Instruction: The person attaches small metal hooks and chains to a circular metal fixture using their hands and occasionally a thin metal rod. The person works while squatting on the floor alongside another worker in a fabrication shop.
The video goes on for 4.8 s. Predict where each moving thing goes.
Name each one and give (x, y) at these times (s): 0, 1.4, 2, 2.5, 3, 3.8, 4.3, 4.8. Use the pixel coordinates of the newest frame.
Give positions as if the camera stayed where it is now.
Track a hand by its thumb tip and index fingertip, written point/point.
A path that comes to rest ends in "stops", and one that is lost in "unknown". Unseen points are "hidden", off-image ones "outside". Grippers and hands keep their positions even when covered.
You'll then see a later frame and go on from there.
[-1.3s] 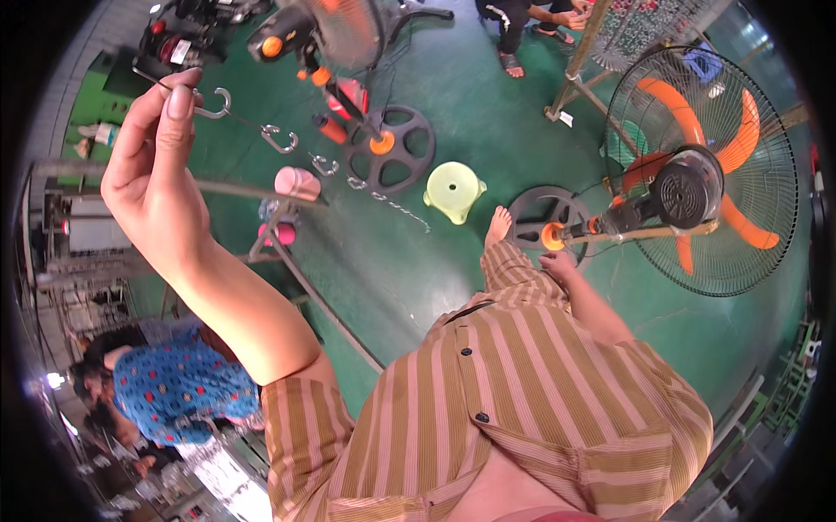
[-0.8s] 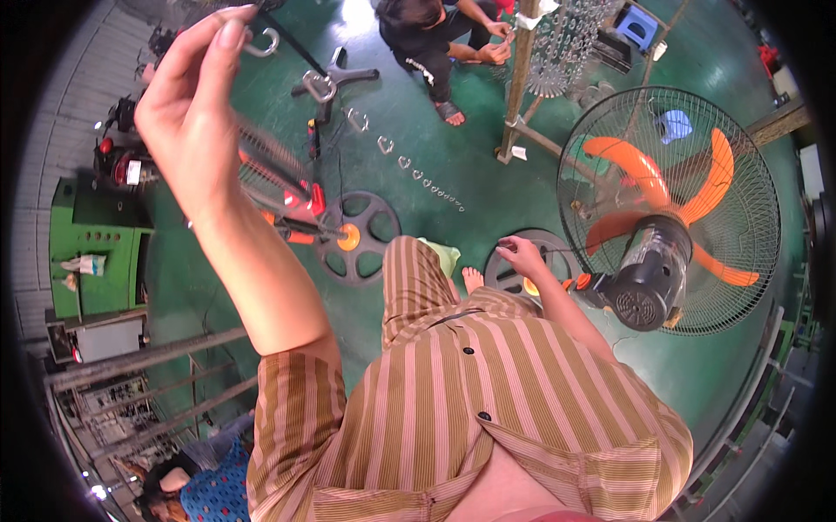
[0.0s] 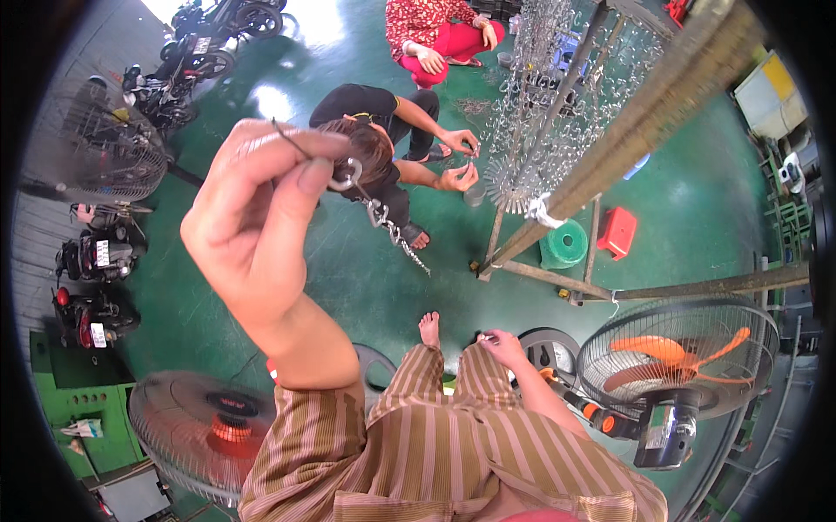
wire chain of metal hooks: (380, 215) hidden (449, 200) (430, 220) (470, 212) (480, 211) (473, 218) (473, 220)
long wire chain of metal hooks: hidden hidden (447, 256) (460, 258) (467, 282) (469, 270) stops
right hand: (482, 341)/(487, 332) (445, 230)/(448, 212) (449, 232)/(451, 227) (467, 244)/(470, 241) (482, 273)/(488, 269) stops

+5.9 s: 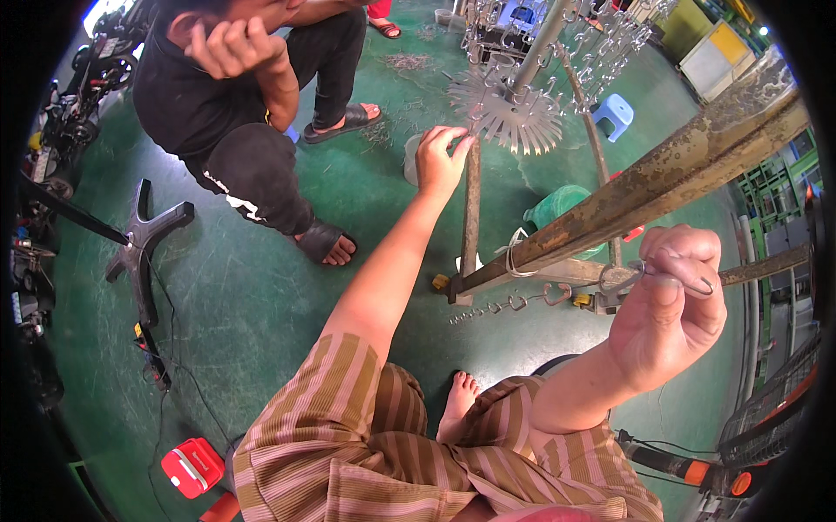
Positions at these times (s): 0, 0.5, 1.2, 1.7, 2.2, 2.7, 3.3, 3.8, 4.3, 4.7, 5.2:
wire chain of metal hooks: (472, 128) (480, 130) (479, 142) (470, 145) (455, 186) (483, 146) (479, 146) (498, 131) (504, 131) (501, 135) (509, 130)
long wire chain of metal hooks: (549, 296) (546, 286) (559, 303) (559, 307) (559, 311) (564, 289) (567, 305) (569, 293) (570, 297) (571, 303) (564, 282)
left hand: (470, 141)/(464, 131) (477, 145)/(472, 132) (487, 150)/(475, 136) (470, 147)/(468, 143) (468, 148)/(470, 144) (499, 106)/(502, 104) (498, 119)/(500, 108) (488, 152)/(486, 141) (500, 148)/(496, 142) (499, 154)/(492, 147) (509, 144)/(505, 131)

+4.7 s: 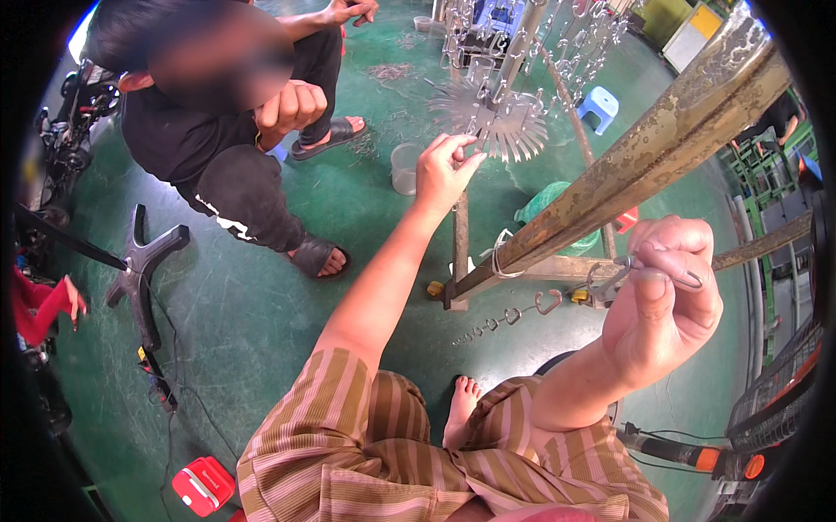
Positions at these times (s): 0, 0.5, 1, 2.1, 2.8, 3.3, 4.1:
wire chain of metal hooks: (479, 138) (488, 132) (493, 122) (470, 176) (439, 173) (484, 133) (497, 114)
long wire chain of metal hooks: (545, 301) (535, 282) (545, 295) (539, 292) (541, 284) (537, 288) (544, 280)
left hand: (479, 157)/(472, 151) (489, 146)/(484, 134) (493, 134)/(488, 130) (470, 170)/(467, 167) (447, 149)/(445, 149) (477, 141)/(477, 135) (494, 117)/(491, 112)

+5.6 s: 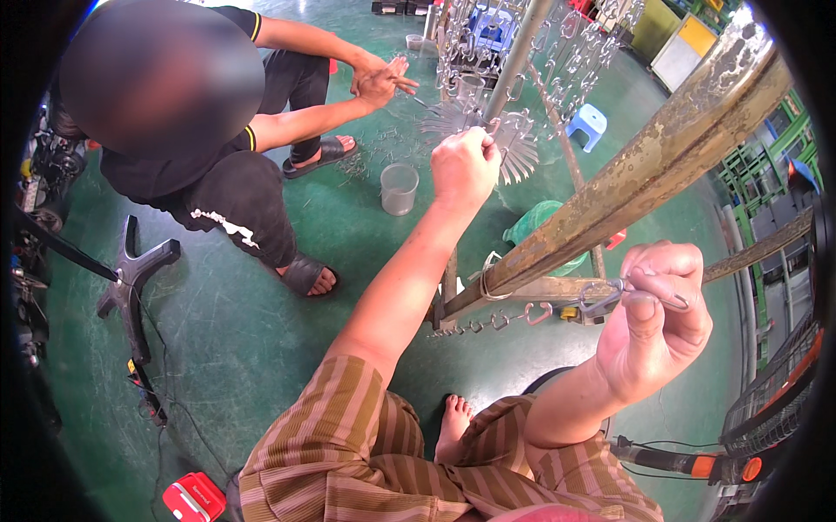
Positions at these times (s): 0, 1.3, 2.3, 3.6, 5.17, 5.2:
wire chain of metal hooks: (492, 128) (470, 161) (452, 237) hidden hidden hidden
long wire chain of metal hooks: (537, 313) (537, 311) (555, 310) (564, 324) (543, 344) (544, 344)
left hand: (493, 146)/(487, 147) (477, 185)/(464, 174) (469, 203)/(475, 208) (368, 123)/(371, 127) (591, 278)/(587, 258) (591, 277)/(587, 256)
right hand: (612, 301)/(640, 274) (618, 293)/(641, 268) (634, 291)/(657, 270) (650, 292)/(671, 271) (600, 258)/(609, 241) (600, 257)/(609, 240)

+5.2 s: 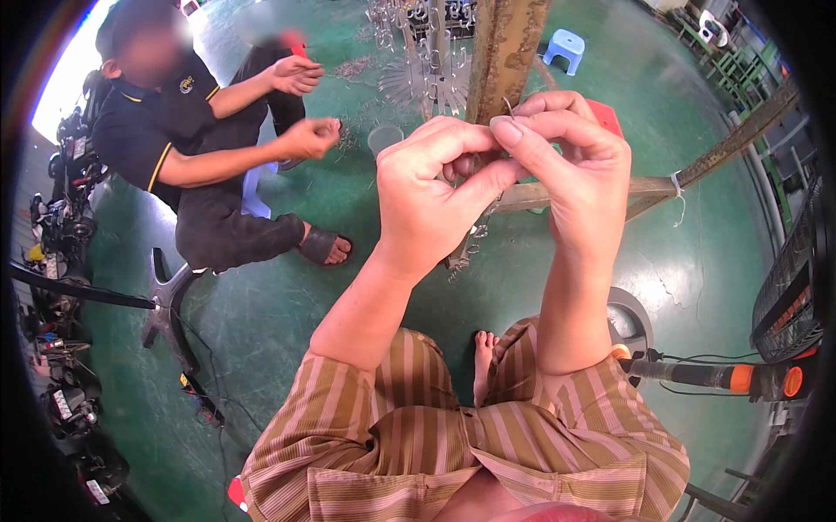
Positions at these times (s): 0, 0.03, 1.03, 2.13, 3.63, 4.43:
long wire chain of metal hooks: (477, 231) (478, 231) (466, 222) stops
short wire chain of metal hooks: hidden hidden (394, 104) (447, 64) (461, 86) (485, 97)
left hand: (514, 161)/(501, 143) (514, 160)/(501, 141) (383, 114)/(375, 102) (463, 78)/(457, 77) (463, 80)/(465, 81) (479, 84)/(482, 85)
right hand: (502, 135)/(506, 118) (501, 134)/(506, 117) (463, 192)/(468, 183) (521, 199)/(529, 183) stops

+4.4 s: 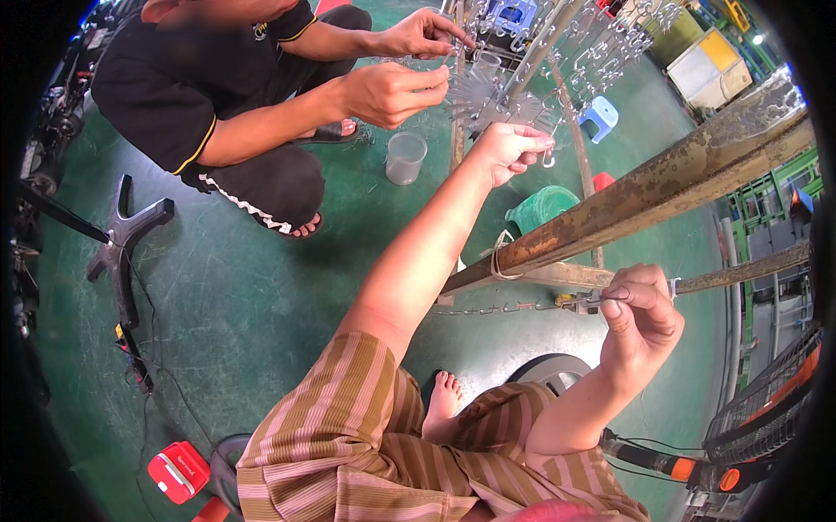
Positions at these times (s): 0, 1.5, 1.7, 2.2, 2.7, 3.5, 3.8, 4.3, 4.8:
long wire chain of metal hooks: (529, 307) (515, 317) (498, 302) (489, 295) (489, 305) (490, 300) (492, 306) (489, 300) (510, 282)
short wire chain of metal hooks: hidden hidden (538, 249) (486, 160) (446, 89) (461, 67) (452, 58) (446, 70) hidden
left hand: (547, 140)/(548, 142) (549, 255)/(557, 233) (536, 234)/(546, 212) (488, 147)/(487, 130) (447, 72)/(444, 66) (464, 63)/(461, 59) (454, 60)/(451, 57) (447, 74)/(441, 64) (509, 288)/(523, 256)
right hand: (597, 302)/(612, 290) (557, 286)/(575, 263) (505, 287)/(519, 272) (523, 286)/(531, 273) (526, 301)/(536, 288) (526, 300)/(535, 287) (527, 303)/(536, 290) (528, 304)/(538, 288) (534, 283)/(546, 268)

